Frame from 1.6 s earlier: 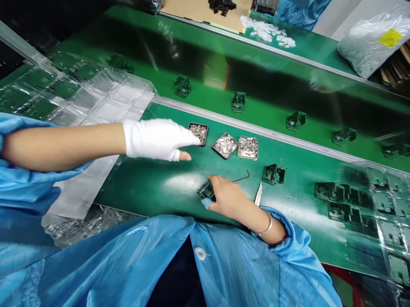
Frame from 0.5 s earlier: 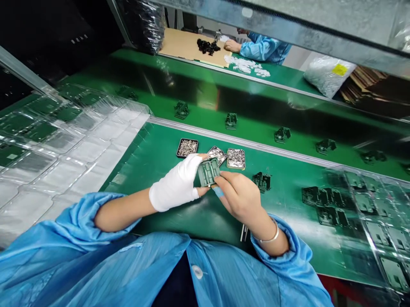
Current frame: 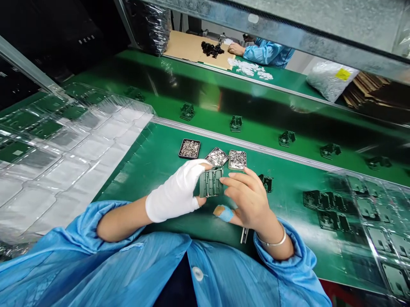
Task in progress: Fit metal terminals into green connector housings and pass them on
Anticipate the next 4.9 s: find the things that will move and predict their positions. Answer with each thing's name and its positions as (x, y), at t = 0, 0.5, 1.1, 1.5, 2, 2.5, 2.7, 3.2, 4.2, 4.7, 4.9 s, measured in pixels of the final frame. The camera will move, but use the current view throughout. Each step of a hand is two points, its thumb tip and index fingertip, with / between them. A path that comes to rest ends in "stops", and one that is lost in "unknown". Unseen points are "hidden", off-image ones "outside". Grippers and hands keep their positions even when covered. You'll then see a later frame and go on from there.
green connector housing: (211, 182) (211, 191) (208, 192) (209, 193) (211, 192) (210, 191) (210, 191) (213, 196) (213, 196) (210, 193) (211, 194)
left hand: (205, 193)/(212, 168) (200, 202)/(215, 176) (201, 204)/(211, 175) (204, 205)/(211, 177) (205, 202)/(213, 175) (210, 202)/(213, 177) (208, 203)/(211, 175) (206, 205)/(218, 181) (210, 214)/(216, 179) (208, 211)/(216, 178) (207, 211)/(217, 177)
right hand: (216, 207)/(222, 196) (221, 218)/(216, 200) (215, 226)/(214, 205) (216, 227)/(216, 206) (218, 224)/(218, 204) (231, 228)/(230, 208) (228, 236)/(226, 223) (212, 238)/(227, 226) (251, 233)/(246, 235) (240, 244)/(236, 233) (232, 261)/(235, 233)

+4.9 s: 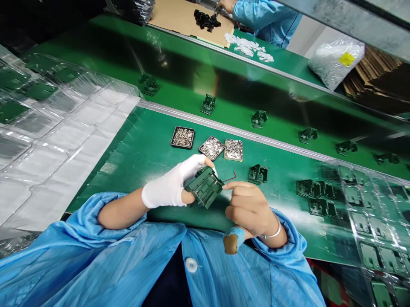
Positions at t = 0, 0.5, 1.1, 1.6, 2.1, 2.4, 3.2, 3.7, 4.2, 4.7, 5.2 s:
green connector housing: (205, 187) (209, 189) (206, 188) (207, 182) (207, 184) (208, 187) (205, 180) (246, 160) (315, 202) (314, 229) (318, 225)
left hand: (201, 205)/(212, 168) (211, 203)/(214, 173) (201, 218)/(203, 168) (207, 199)/(205, 164) (208, 202)/(206, 167) (211, 202)/(212, 172) (205, 197)/(205, 161) (203, 178)/(204, 152) (200, 180)/(204, 172) stops
right hand: (227, 255)/(231, 224) (231, 244)/(234, 222) (235, 228)/(230, 208) (215, 210)/(223, 197) (223, 218)/(223, 200) (224, 221)/(218, 201) (228, 197)/(228, 177) (236, 176)/(247, 146) (322, 203)/(324, 193) (325, 231)/(318, 228) (316, 228)/(325, 226)

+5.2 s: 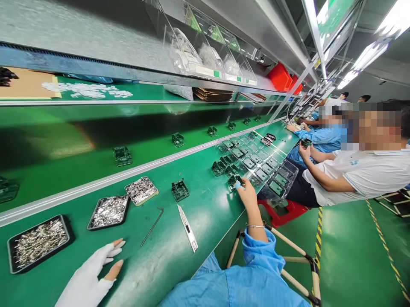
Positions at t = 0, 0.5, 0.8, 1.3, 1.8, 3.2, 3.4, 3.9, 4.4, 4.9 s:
green connector housing: (235, 182) (239, 180) (238, 183) (238, 183) (238, 183) (241, 180) (238, 181) (133, 245) (134, 249) (134, 252)
green connector housing: (180, 189) (180, 189) (180, 189) (210, 174) stops
silver utility knife: (187, 228) (187, 228) (187, 228) (187, 228) (189, 201) hidden hidden hidden hidden hidden
left hand: (120, 257)/(122, 242) (121, 257)/(123, 242) (121, 257)/(123, 241) (121, 257)/(123, 242) (123, 255)/(127, 240) (121, 253)/(123, 240) (119, 253)/(121, 240) (134, 266)/(126, 224) (133, 272)/(125, 229) (135, 264)/(128, 227)
right hand: (237, 185)/(241, 179) (238, 181)/(239, 173) (180, 198)/(182, 182) (211, 182)/(209, 175) (194, 204)/(193, 206) (242, 183)/(245, 176) (239, 180)/(242, 173) (151, 248)/(153, 229) (149, 251)/(154, 230) (152, 253)/(155, 235)

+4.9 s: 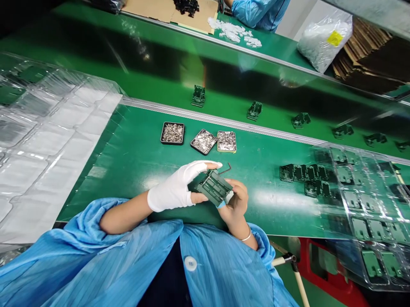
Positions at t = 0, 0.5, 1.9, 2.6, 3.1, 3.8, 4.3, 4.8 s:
green connector housing: (215, 188) (211, 188) outside outside (347, 168) (304, 204) (318, 214) (321, 216)
left hand: (213, 198)/(219, 168) (207, 194)/(214, 167) (201, 184)/(209, 167) (198, 180)/(205, 168) stops
right hand: (218, 198)/(230, 189) (219, 199)/(227, 186) outside outside (349, 169)/(351, 166) (307, 205)/(308, 201) (321, 225)/(324, 218) (297, 190)/(315, 184)

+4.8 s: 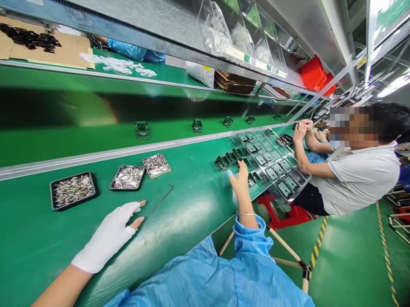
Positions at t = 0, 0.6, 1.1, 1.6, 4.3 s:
green connector housing: (220, 164) (220, 164) (220, 164) (199, 162) (82, 274)
left hand: (142, 216)/(143, 204) (142, 216)/(144, 205) (141, 217)/(144, 206) (143, 217)/(146, 205) (52, 301)/(94, 272)
right hand: (230, 171)/(238, 161) (224, 155)/(228, 147) (229, 151)/(232, 144) (204, 169)/(200, 157) (79, 291)/(43, 264)

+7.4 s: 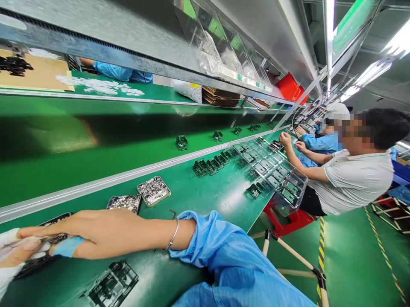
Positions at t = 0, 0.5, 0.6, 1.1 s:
right hand: (60, 248)/(19, 241) (55, 256)/(48, 251) (57, 264)/(51, 256) (54, 283)/(55, 285)

